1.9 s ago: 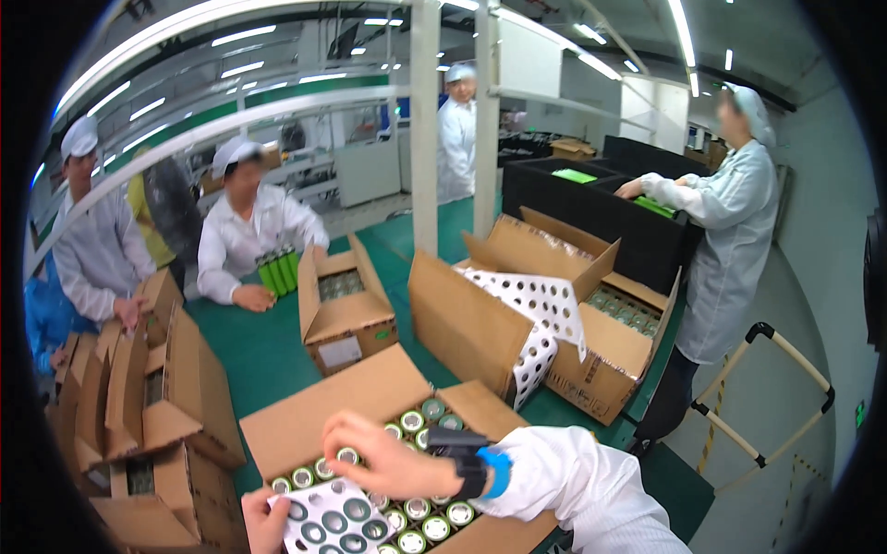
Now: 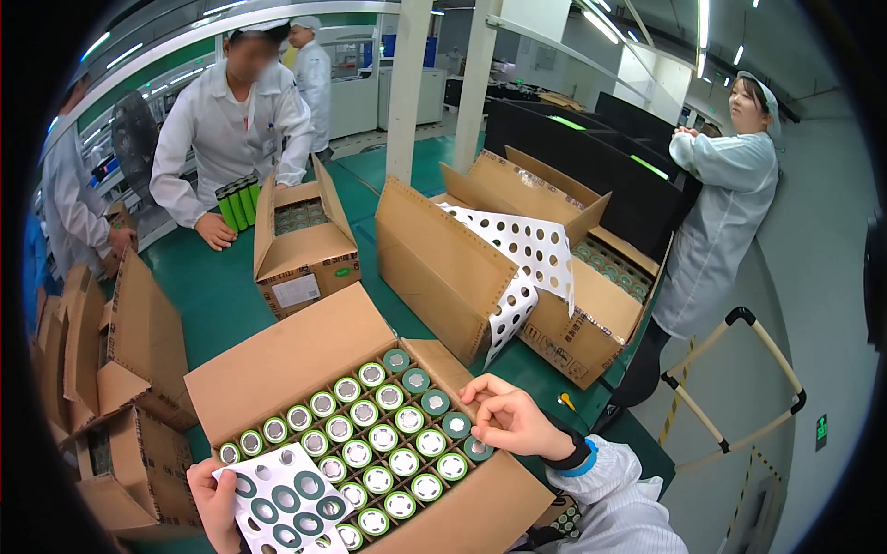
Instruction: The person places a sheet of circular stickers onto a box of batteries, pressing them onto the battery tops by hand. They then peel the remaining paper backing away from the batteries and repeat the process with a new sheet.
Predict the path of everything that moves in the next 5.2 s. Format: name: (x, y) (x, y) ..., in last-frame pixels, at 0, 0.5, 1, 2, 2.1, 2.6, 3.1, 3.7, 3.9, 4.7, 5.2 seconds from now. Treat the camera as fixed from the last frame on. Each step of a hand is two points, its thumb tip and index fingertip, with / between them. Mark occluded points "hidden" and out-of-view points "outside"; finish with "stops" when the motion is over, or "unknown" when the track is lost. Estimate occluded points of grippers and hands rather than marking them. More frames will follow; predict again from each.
white sticker backing sheet: (287, 508) (279, 508) (272, 508) (276, 506) (276, 506) (277, 506) (287, 506) (290, 516) (295, 516) (299, 528) (286, 530)
dark green ring sticker: (243, 485) (236, 488) (231, 492) (236, 490) (236, 490) (236, 488) (244, 482) (242, 485) (246, 484) (261, 475) (272, 476)
dark green ring sticker: (309, 485) (301, 490) (293, 494) (297, 492) (297, 492) (300, 489) (309, 480) (308, 484) (313, 483) (328, 473) hidden
dark green ring sticker: (286, 499) (278, 502) (271, 506) (276, 504) (276, 504) (278, 502) (286, 494) (285, 496) (289, 496) (303, 487) (314, 484)
right hand: (475, 433)/(486, 437) (471, 437)/(485, 437) (471, 439)/(485, 436) (472, 445)/(485, 440) (472, 445)/(485, 440) (473, 439)/(487, 427) (473, 469)/(473, 457) (489, 471)/(483, 461) (493, 472)/(486, 464) (312, 511)/(280, 464) (287, 485)/(279, 466)

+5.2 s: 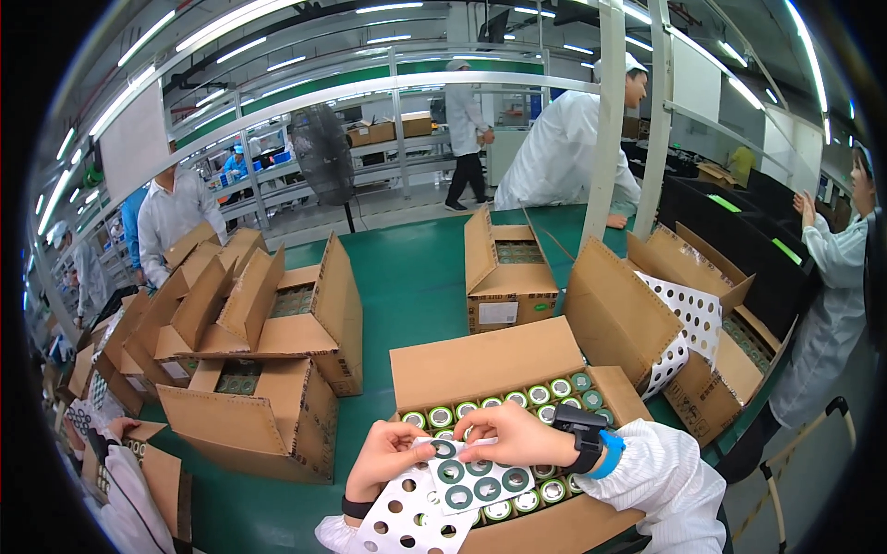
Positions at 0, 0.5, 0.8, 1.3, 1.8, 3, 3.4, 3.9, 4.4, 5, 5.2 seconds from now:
white sticker backing sheet: (432, 496) (434, 497) (436, 496) (436, 491) (436, 451) hidden hidden hidden hidden (455, 467) (453, 475)
dark green ring sticker: (442, 449) (447, 449) (446, 449) (442, 450) hidden (538, 368) (535, 376) (537, 382) (535, 385) (549, 389) (553, 389)
dark green ring sticker: (478, 464) hidden hidden hidden hidden hidden hidden hidden hidden (459, 476) (458, 480)
left hand: (434, 450)/(432, 445) (433, 448)/(429, 453) (429, 443)/(423, 454) (421, 440)/(414, 454) (419, 439)/(411, 455) (422, 442)/(409, 457) (418, 436)/(407, 453) (421, 425)/(413, 437) (417, 437)/(404, 451) stops
right hand: (462, 456)/(460, 440) (459, 449)/(452, 437) (456, 452)/(457, 447) (449, 452)/(451, 442) (442, 452)/(445, 444) (545, 367)/(547, 363) (542, 370)/(546, 371) (540, 377)/(548, 381) (542, 377)/(546, 379) (550, 375)/(554, 377) (554, 374)/(561, 376)

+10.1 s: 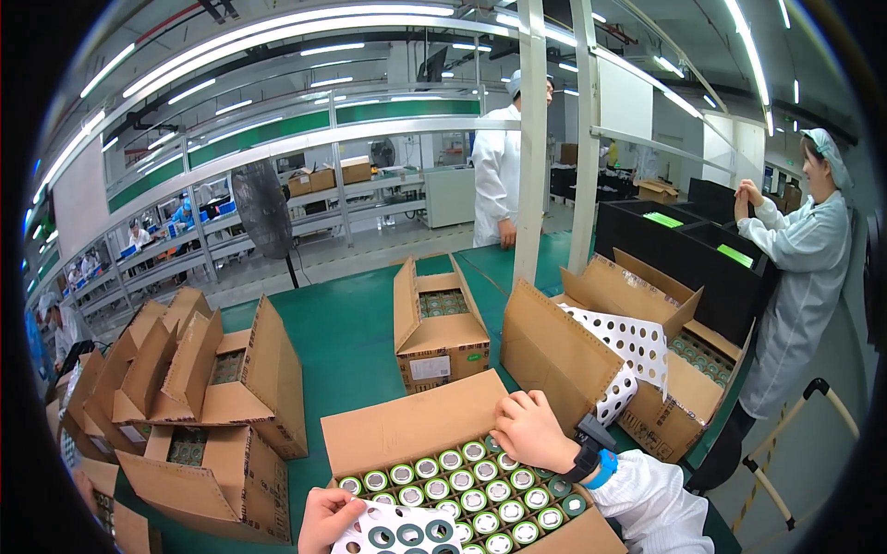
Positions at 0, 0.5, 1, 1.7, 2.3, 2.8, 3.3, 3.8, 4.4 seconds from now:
dark green ring sticker: (439, 530) (437, 527) (436, 527) (441, 526) (437, 510) (437, 499) (439, 496) (437, 496) (436, 487)
dark green ring sticker: (410, 535) (408, 532) (407, 528) (413, 531) (408, 517) (409, 508) stops
left hand: (360, 503)/(362, 515) (362, 503)/(357, 517) (361, 501)/(358, 515) (365, 500)/(364, 512) (357, 488)/(362, 497) (377, 518)/(371, 496) (372, 511)/(374, 502) stops
right hand: (498, 434)/(504, 429) (492, 433)/(500, 435) (482, 448)/(492, 443) (494, 444)/(509, 447) (443, 540)/(423, 485) (433, 511)/(427, 497) (435, 503)/(440, 494) (434, 499)/(437, 486) (441, 500)/(442, 495)

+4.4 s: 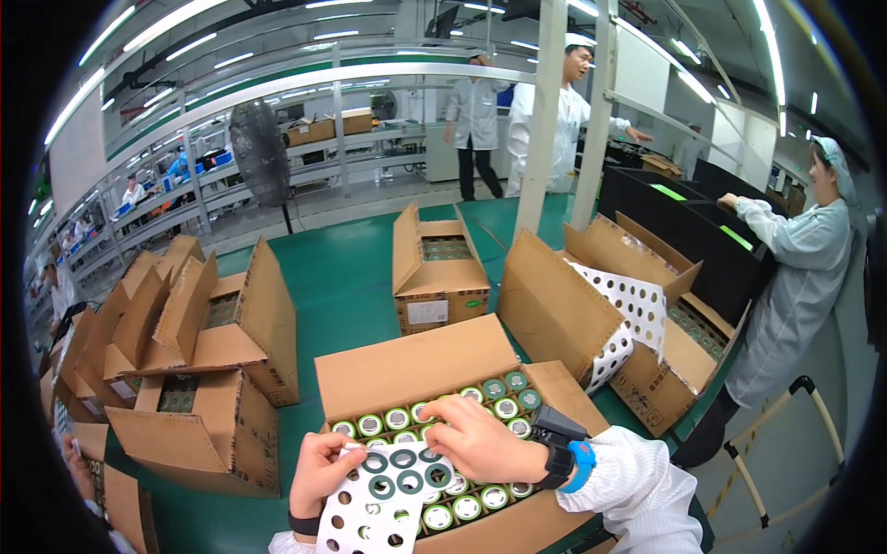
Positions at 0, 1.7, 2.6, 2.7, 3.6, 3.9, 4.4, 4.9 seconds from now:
dark green ring sticker: (431, 435) (505, 409) stops
dark green ring sticker: (403, 458) (383, 479) (383, 480) (383, 480) (383, 477) (380, 478) (389, 469) (398, 464)
left hand: (365, 454)/(363, 455) (343, 462)/(343, 468) (344, 461)/(345, 466) (344, 460)/(345, 465) (346, 462)/(343, 466) (339, 463)/(331, 461) (348, 458)/(342, 460) (360, 454)/(358, 456)
right hand: (436, 449)/(438, 443) (504, 405)/(513, 408) (504, 408)/(515, 409) (504, 407)/(517, 409) (506, 408)/(519, 405) (509, 401)/(517, 392) (504, 417)/(495, 408) (517, 417)/(515, 417)

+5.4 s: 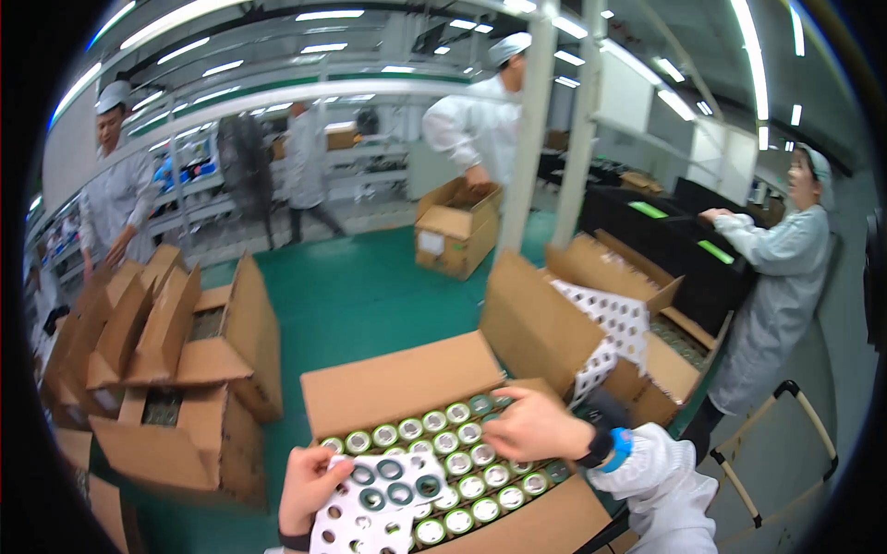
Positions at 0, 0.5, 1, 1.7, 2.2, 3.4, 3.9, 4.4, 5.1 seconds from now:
white sticker backing sheet: (374, 503) (358, 463) (363, 476) (371, 492) (363, 504) stops
dark green ring sticker: (389, 470) hidden hidden (492, 424) (498, 448) (499, 450) (498, 449) (500, 448) (501, 442)
left hand: (352, 466)/(342, 476) (348, 461)/(345, 473) (343, 463)/(336, 477) (339, 465)/(331, 477) (330, 470)/(317, 481) (327, 473)/(313, 483) (328, 473)/(313, 481) (327, 471)/(314, 481) (335, 473)/(329, 477)
right hand: (493, 439)/(497, 438) (386, 475)/(378, 464) (381, 476)/(372, 459) (498, 414)/(503, 417) (499, 437)/(507, 437) (500, 438)/(510, 437) (501, 438)/(513, 437) (505, 439)/(518, 440) (509, 481)/(503, 453)

